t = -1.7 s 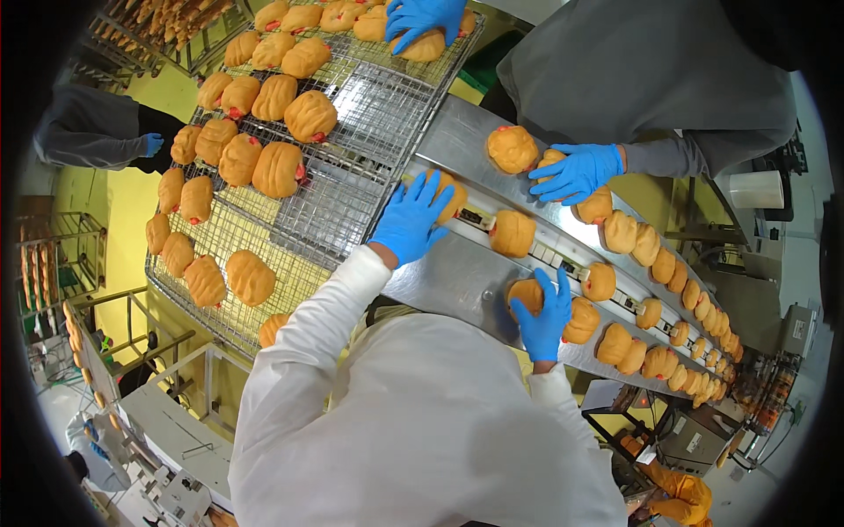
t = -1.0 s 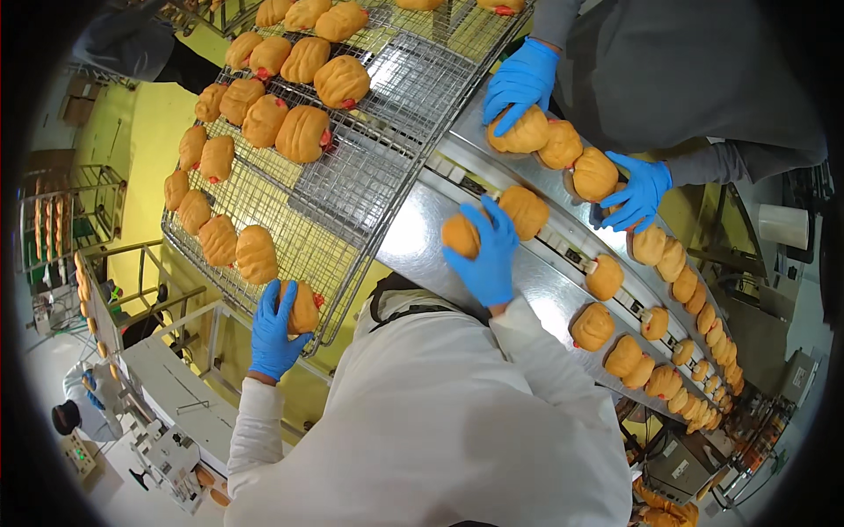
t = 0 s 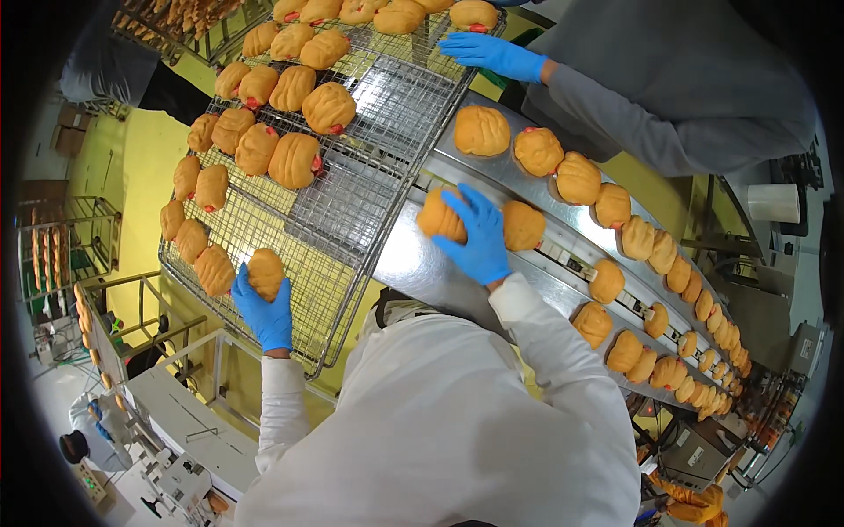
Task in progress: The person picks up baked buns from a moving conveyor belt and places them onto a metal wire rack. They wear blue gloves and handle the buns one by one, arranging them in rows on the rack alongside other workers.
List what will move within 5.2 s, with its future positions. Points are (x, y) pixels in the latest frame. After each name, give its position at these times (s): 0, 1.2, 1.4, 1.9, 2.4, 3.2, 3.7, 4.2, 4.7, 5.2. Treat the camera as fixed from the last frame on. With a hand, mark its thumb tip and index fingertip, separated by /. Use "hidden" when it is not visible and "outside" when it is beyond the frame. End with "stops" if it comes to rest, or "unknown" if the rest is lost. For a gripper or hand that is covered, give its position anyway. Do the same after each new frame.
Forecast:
golden bun: (444, 215) (558, 250) (558, 250) (558, 250) (558, 250) (558, 250) (558, 250) hidden hidden hidden
golden bun: (265, 273) (504, 215) (677, 333) (677, 333) (677, 333) (677, 333) (677, 333) (677, 333) (677, 333) hidden
golden bun with red filling: (294, 159) (391, 191) (460, 251) (500, 214) (655, 305) stops
golden bun with red filling: hidden (394, 138) (394, 138) (394, 138) (402, 137) (459, 246) (444, 202) (645, 300) stops
golden bun: (591, 324) (591, 324) (591, 324) (591, 324) (564, 322) (503, 215) (678, 327) stops
golden bun: hidden hidden hidden hidden hidden (405, 132) (424, 137) (461, 248) (478, 198) (575, 247)
golden bun with red filling: (328, 108) (328, 108) (328, 108) (328, 108) (328, 108) (328, 108) (328, 108) (328, 108) (400, 168) (464, 288)
golden bun: hidden hidden hidden hidden hidden hidden (387, 61) (387, 61) (387, 61) (360, 132)
left hand: (282, 280)/(242, 264) (389, 209)/(363, 163) (446, 275)/(462, 232) (470, 233)/(480, 192) (410, 162)/(408, 116) (456, 271)/(459, 220) (429, 166)/(434, 114) (412, 172)/(413, 118) (402, 190)/(395, 146) (384, 138)/(369, 101)
right hand: (441, 235)/(450, 192) (479, 229)/(496, 189) (549, 248)/(556, 235) (554, 282)/(574, 263) (544, 330)/(572, 302) (486, 227)/(500, 191) (441, 225)/(448, 186) (441, 273)/(451, 230) (490, 199)/(493, 166) (472, 254)/(486, 217)

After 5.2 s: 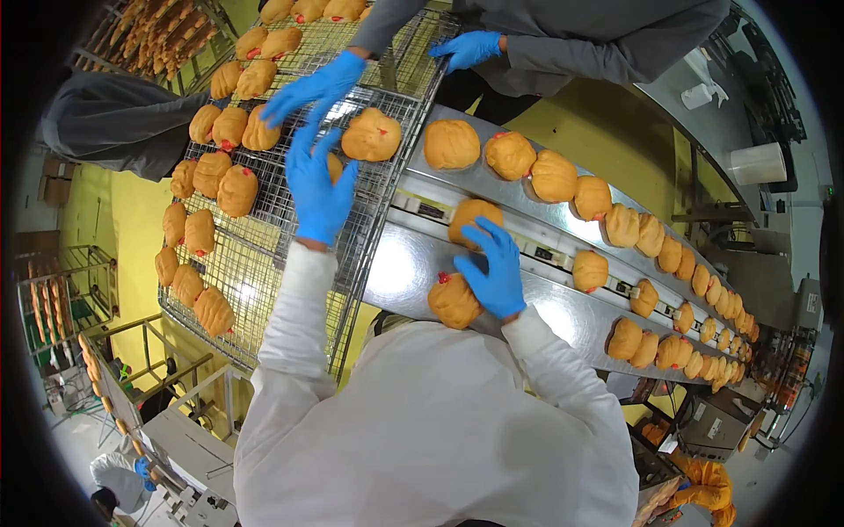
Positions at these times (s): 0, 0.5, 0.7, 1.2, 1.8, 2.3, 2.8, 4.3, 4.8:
golden bun with red filling: (454, 300) (447, 225) (454, 214) (454, 214) (454, 214) (454, 214) (454, 214) hidden hidden
golden bun: (328, 169) (356, 208) (423, 279) (443, 294) (478, 226) (478, 226) (478, 226) (478, 226) hidden
golden bun with red filling: (371, 134) (371, 134) (371, 134) (392, 163) (410, 274) (431, 212) (654, 332) stops
golden bun: (261, 129) (261, 129) (261, 129) (261, 129) (351, 122) (402, 203) (422, 279) (592, 320) (592, 320)
golden bun: hidden hidden hidden (292, 130) (292, 130) (292, 130) (304, 128) (630, 332) (630, 332)
golden bun with red filling: hidden (229, 130) (229, 130) (229, 130) (229, 130) (229, 130) (229, 130) (435, 274) (424, 211)
golden bun with red filling: (237, 191) (237, 191) (237, 191) (237, 191) (237, 191) (237, 191) (237, 191) (237, 191) (316, 224)
left hand: (358, 165)/(338, 130) (379, 225)/(343, 180) (425, 279)/(414, 226) (403, 181)/(385, 131) (386, 171)/(373, 124) (412, 221)/(411, 180) (327, 139)/(313, 102) (425, 269)/(430, 221) (334, 242)/(310, 205)
right hand: (458, 266)/(467, 229) (452, 242)/(450, 206) (440, 271)/(439, 231) (445, 312)/(434, 274) (415, 293)/(402, 264) (432, 260)/(445, 211) (432, 304)/(420, 262) (445, 289)/(443, 244) (428, 216)/(436, 181)

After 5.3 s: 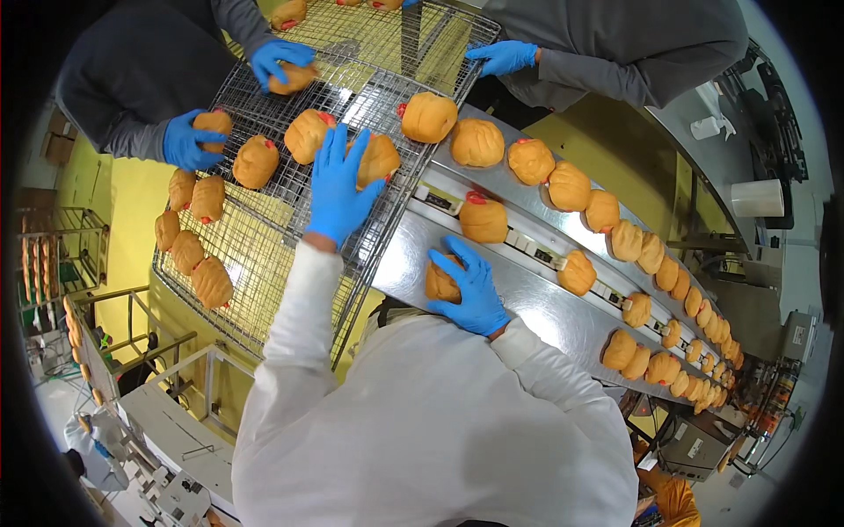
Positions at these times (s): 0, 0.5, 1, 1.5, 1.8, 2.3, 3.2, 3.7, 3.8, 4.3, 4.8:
golden bun with red filling: (444, 279) (476, 213) (491, 221) (491, 221) (491, 221) (491, 221) (491, 221) hidden hidden hidden hidden
golden bun with red filling: (376, 158) (414, 214) (455, 288) (473, 215) (473, 215) (473, 215) (473, 215) (473, 215) (473, 215) (473, 215) hidden
golden bun with red filling: (211, 128) (211, 128) (292, 199) (415, 244) (459, 272) (472, 210) (590, 277) stops
golden bun with red filling: (309, 136) (309, 136) (309, 136) (309, 136) (309, 139) (308, 140) (457, 204) (499, 226) stops
golden bun with red filling: (207, 198) (207, 198) (207, 198) (207, 198) (207, 198) (207, 198) (207, 198) (421, 254) (422, 255) (483, 215) (624, 297)
golden bun with red filling: (255, 162) (255, 162) (255, 162) (255, 162) (255, 162) (255, 162) (255, 162) (255, 162) (327, 181) (406, 238) (467, 239)
golden bun: (211, 282) (211, 282) (211, 282) (211, 282) (211, 282) (211, 282) (211, 282) (211, 282) (211, 282) (211, 282) (296, 248)
left hand: (380, 181)/(368, 133) (414, 240)/(396, 190) (310, 221)/(283, 189) (403, 273)/(397, 227) (329, 152)/(305, 120) (325, 151)/(294, 114) (430, 213)/(455, 191) (388, 219)/(385, 177) (351, 187)/(335, 151) (417, 251)/(399, 211) (314, 262)/(278, 224)
right hand: (433, 303)/(430, 259) (461, 228)/(482, 186) (446, 316)/(438, 272) (448, 267)/(455, 224) (453, 294)/(454, 251) (469, 223)/(467, 185) (506, 240)/(510, 221) (420, 281)/(415, 233) (421, 283)/(418, 236) (453, 262)/(461, 223) (456, 260)/(461, 219)

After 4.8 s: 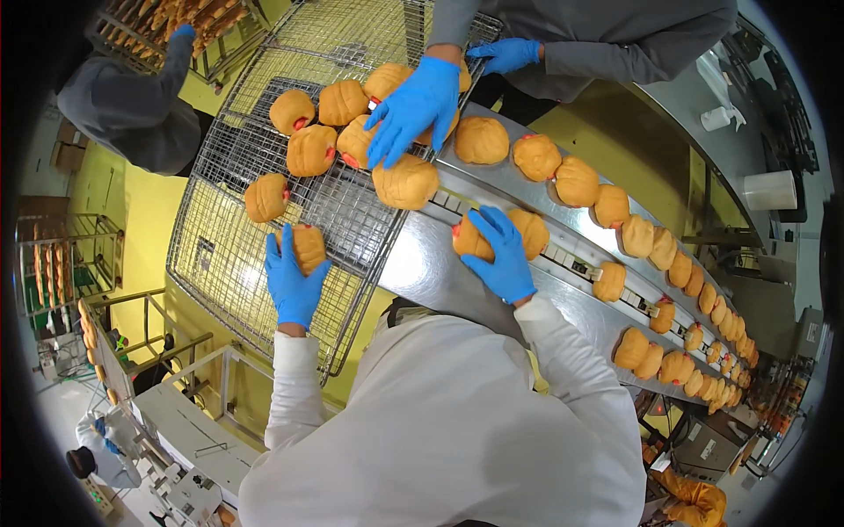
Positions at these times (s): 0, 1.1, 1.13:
golden bun with red filling: (475, 237) (559, 251) (559, 251)
golden bun: (306, 248) (475, 207) (475, 208)
golden bun: (405, 182) (427, 239) (437, 250)
left hand: (325, 261)/(289, 224) (436, 268)/(423, 213) (440, 280)/(431, 226)
right hand: (465, 258)/(470, 218) (461, 220)/(479, 182) (466, 213)/(488, 177)

